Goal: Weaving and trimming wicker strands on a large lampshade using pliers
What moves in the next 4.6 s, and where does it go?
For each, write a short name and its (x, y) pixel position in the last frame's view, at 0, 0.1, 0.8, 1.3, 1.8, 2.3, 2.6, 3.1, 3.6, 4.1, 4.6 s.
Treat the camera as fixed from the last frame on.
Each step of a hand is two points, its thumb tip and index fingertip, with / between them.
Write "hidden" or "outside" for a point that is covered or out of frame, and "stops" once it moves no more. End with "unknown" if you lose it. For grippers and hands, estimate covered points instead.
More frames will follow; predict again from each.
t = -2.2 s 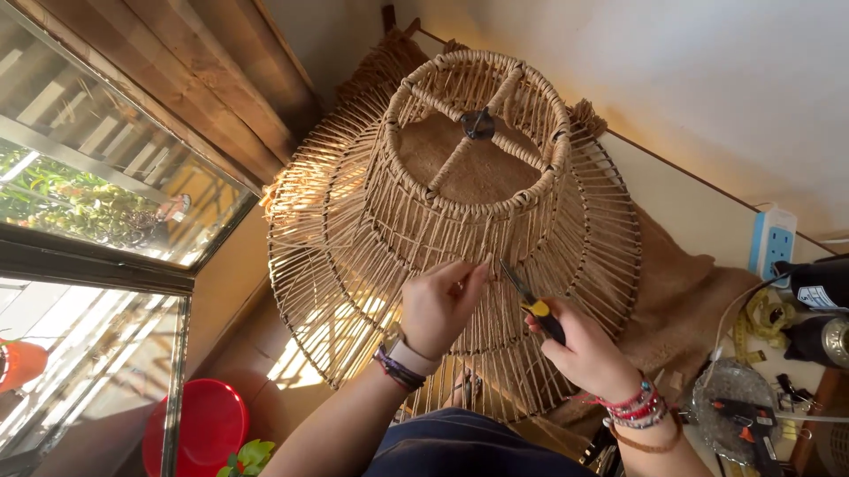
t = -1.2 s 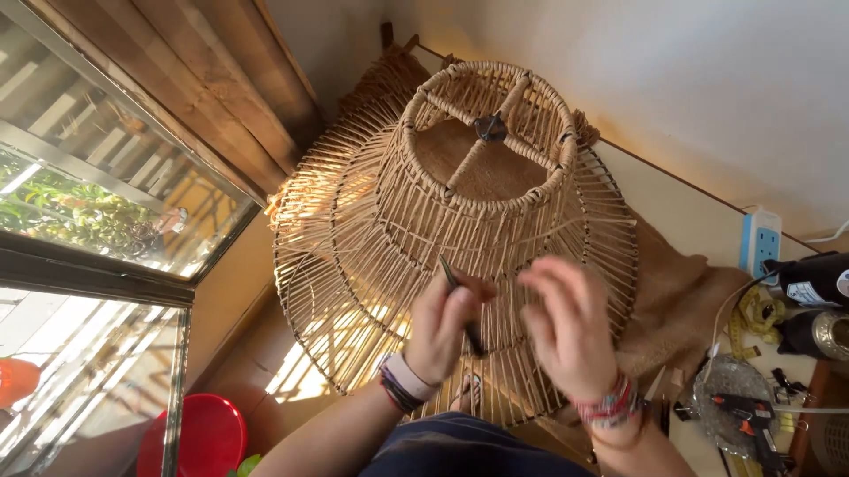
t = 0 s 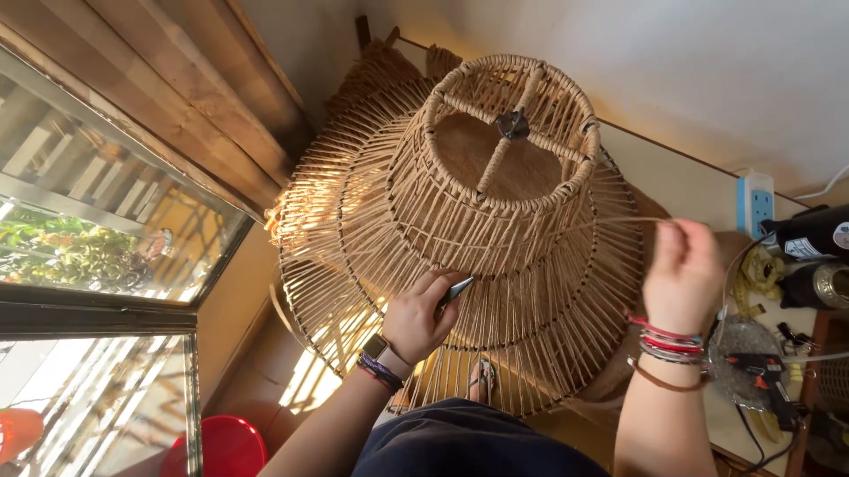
yellow and black needle-nose pliers: (448, 294) (451, 296) (457, 293) (458, 289) (457, 290) (459, 288) (457, 288) (458, 288) (415, 262) (404, 221) (409, 220)
long loose wicker strand: (624, 220) (551, 243) (589, 238) (546, 247) (623, 226) (568, 236) (585, 235) (562, 245) (543, 251) stops
left hand: (455, 296)/(467, 276) (457, 298)/(469, 276) (465, 299)/(466, 277) (469, 295)/(465, 277) (467, 296)/(463, 275) (470, 293)/(463, 277) (468, 293)/(461, 277) (468, 294)/(462, 278) (429, 257)/(431, 242) (445, 222)/(437, 224) (439, 223)/(430, 230)
right hand: (670, 226)/(671, 223) (560, 243)/(559, 242) (636, 224)/(624, 233) (544, 244)/(544, 244) (699, 226)/(677, 229) (577, 240)/(581, 236) (624, 233)/(612, 238) (575, 244)/(579, 246) (550, 249)/(562, 242) (550, 251)/(552, 247) (552, 246)/(553, 281)

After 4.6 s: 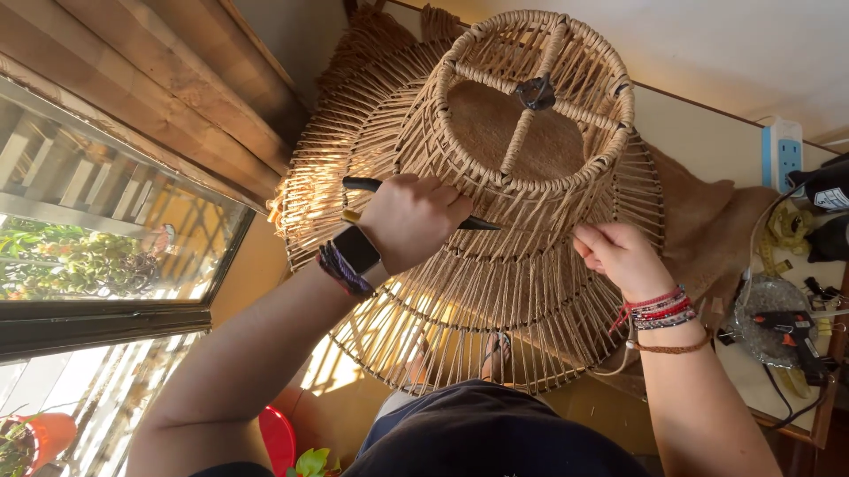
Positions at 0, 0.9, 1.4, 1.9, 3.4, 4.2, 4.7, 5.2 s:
yellow and black needle-nose pliers: (424, 208) (469, 237) (411, 253) (400, 203) (457, 238) (428, 257) (427, 252) (487, 284)
long loose wicker strand: (570, 232) (580, 222) (550, 234) (517, 238) (576, 234) (573, 230) (576, 216) (577, 210)
left hand: (458, 209)/(448, 216) (490, 246)/(494, 248) (432, 249)/(438, 235) (439, 214)/(447, 201) (488, 240)/(497, 231) (435, 232)/(442, 182) (434, 233)/(436, 170) (491, 264)/(475, 212)
right hand: (578, 222)/(580, 259) (590, 210)/(582, 233) (559, 235)/(565, 226) (515, 244)/(529, 234) (581, 230)/(583, 231) (575, 228)/(594, 242) (576, 210)/(597, 223) (575, 206)/(610, 226)

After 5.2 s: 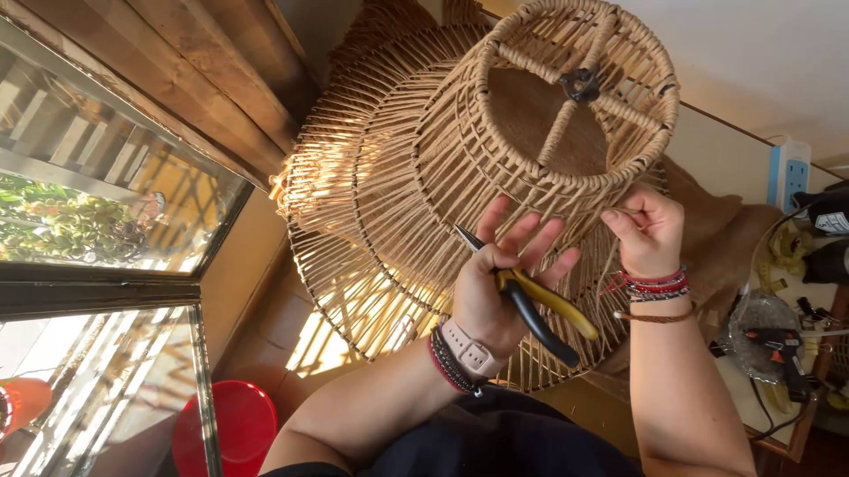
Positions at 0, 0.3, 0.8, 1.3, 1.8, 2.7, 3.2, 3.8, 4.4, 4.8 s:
large wicker lampshade: (497, 183) (503, 185) (506, 186) (513, 193) (488, 178) (485, 157) (492, 164) (496, 171) stops
yellow and black needle-nose pliers: (512, 281) (533, 286) (537, 285) (495, 302) (430, 278) (395, 126) (408, 138) (465, 311) (401, 358) (315, 339)
long loose wicker strand: (605, 212) (607, 209) (610, 202) (625, 208) (625, 208) (625, 208) (507, 192) (535, 364) (613, 423) (571, 414)
left hand: (519, 260)/(504, 205) (539, 262)/(508, 203) (542, 261)/(514, 200) (508, 279)/(503, 208) (437, 280)/(425, 221) (413, 121)/(437, 102) (422, 120)/(459, 107) (491, 303)/(506, 311) (432, 357)/(419, 346) (346, 335)/(336, 326)
right hand: (604, 208)/(637, 231) (607, 206)/(638, 230) (614, 202)/(632, 224) (635, 209)/(653, 193) (532, 164)/(561, 154) (490, 148)/(511, 135) (518, 201)/(512, 196) (571, 362)/(570, 350) outside (640, 447)/(646, 447)

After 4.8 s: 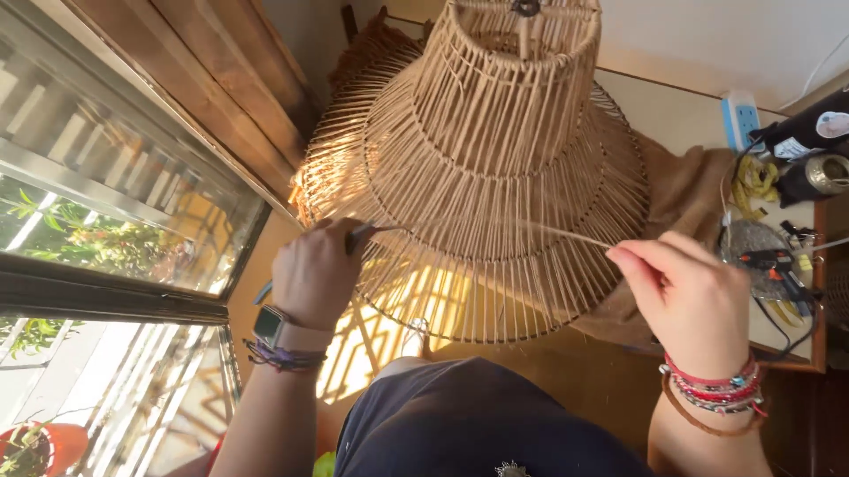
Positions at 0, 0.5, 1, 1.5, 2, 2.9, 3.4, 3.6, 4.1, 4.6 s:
yellow and black needle-nose pliers: (348, 241) (376, 204) (412, 203) (393, 201) (396, 168) (464, 162) (538, 234) (511, 214) (539, 210) (529, 204)
long loose wicker strand: (557, 232) (440, 200) (442, 185) (438, 199) (421, 116) (445, 114) (497, 172) (458, 128) (466, 129) (478, 144)
left hand: (372, 230)/(363, 235) (419, 190)/(405, 135) (422, 208)/(435, 194) (417, 200)/(418, 209) (418, 117)/(436, 128) (430, 124)/(435, 122) (486, 155)/(498, 148) (464, 150)/(465, 149) (489, 158)/(490, 157) (475, 154)/(472, 151)
right hand: (616, 247)/(622, 251) (461, 208)/(466, 200) (446, 184)/(451, 185) (461, 204)/(452, 209) (376, 215)/(403, 165) (451, 194)/(448, 185) (544, 255)/(544, 235) (520, 237)/(503, 226) (551, 234)/(528, 230) (541, 232)/(517, 226)

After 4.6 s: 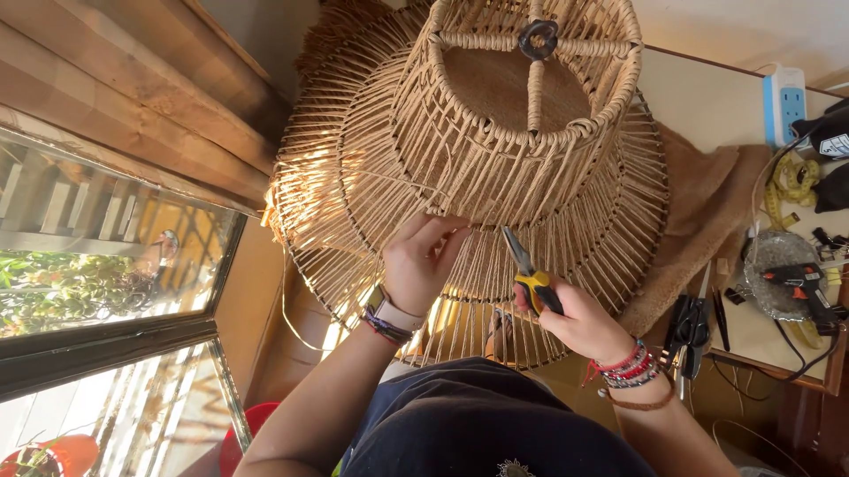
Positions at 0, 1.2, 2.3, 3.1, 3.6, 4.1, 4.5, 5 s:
yellow and black needle-nose pliers: (533, 278) (600, 281) (581, 248) (598, 229) (596, 229) (718, 191) (583, 271) (502, 277)
long loose wicker strand: (471, 225) (546, 245) (519, 220) (536, 208) (545, 208) (622, 160) (652, 175) (616, 156)
left hand: (468, 228)/(465, 225) (539, 257)/(538, 247) (522, 224)/(522, 226) (527, 223)/(517, 223) (550, 212)/(544, 233) (572, 229)/(562, 235) (589, 258)/(599, 246) (522, 280)/(521, 294)
right hand: (547, 314)/(518, 306) (616, 299)/(611, 283) (606, 281)/(580, 273) (626, 248)/(612, 225) (616, 260)/(584, 253) (720, 225)/(700, 204) (613, 287)/(603, 252) (669, 138)/(672, 147)

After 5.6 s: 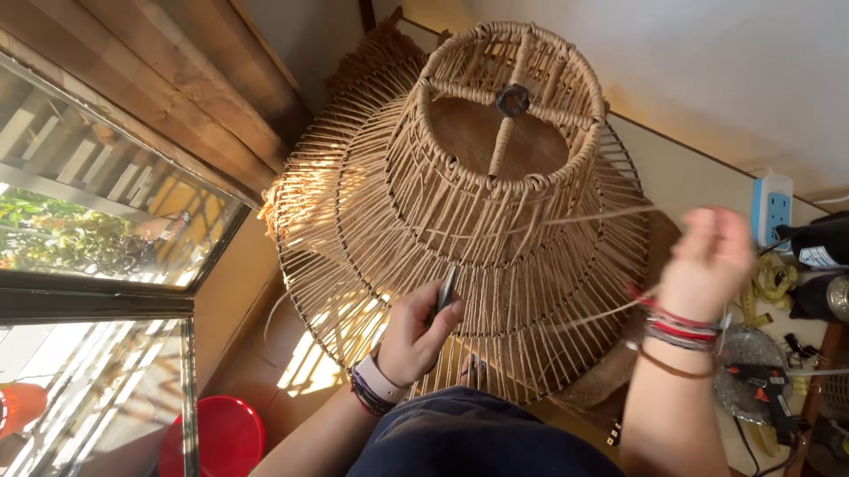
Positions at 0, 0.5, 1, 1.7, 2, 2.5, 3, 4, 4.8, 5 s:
yellow and black needle-nose pliers: (446, 291) (448, 293) (448, 307) (449, 306) (449, 301) (436, 301) (418, 252) (417, 214) (394, 222) (400, 193)
long loose wicker strand: (617, 213) (582, 220) (560, 220) (562, 219) (530, 239) (600, 220) (548, 232) (557, 230) (543, 239) (539, 228)
left hand: (460, 304)/(455, 318) (460, 306)/(462, 321) (465, 316)/(464, 329) (466, 317)/(457, 329) (465, 313)/(458, 328) (452, 312)/(451, 324) (442, 238)/(447, 226) (452, 207)/(441, 214) (430, 207)/(431, 166) (447, 207)/(459, 151)
right hand: (708, 211)/(687, 218) (628, 219)/(631, 217) (567, 216)/(565, 226) (579, 220)/(575, 220) (532, 242)/(538, 241) (647, 214)/(649, 220) (555, 226)/(567, 225) (570, 217)/(557, 234) (540, 245)/(552, 228) (543, 231)/(553, 230)

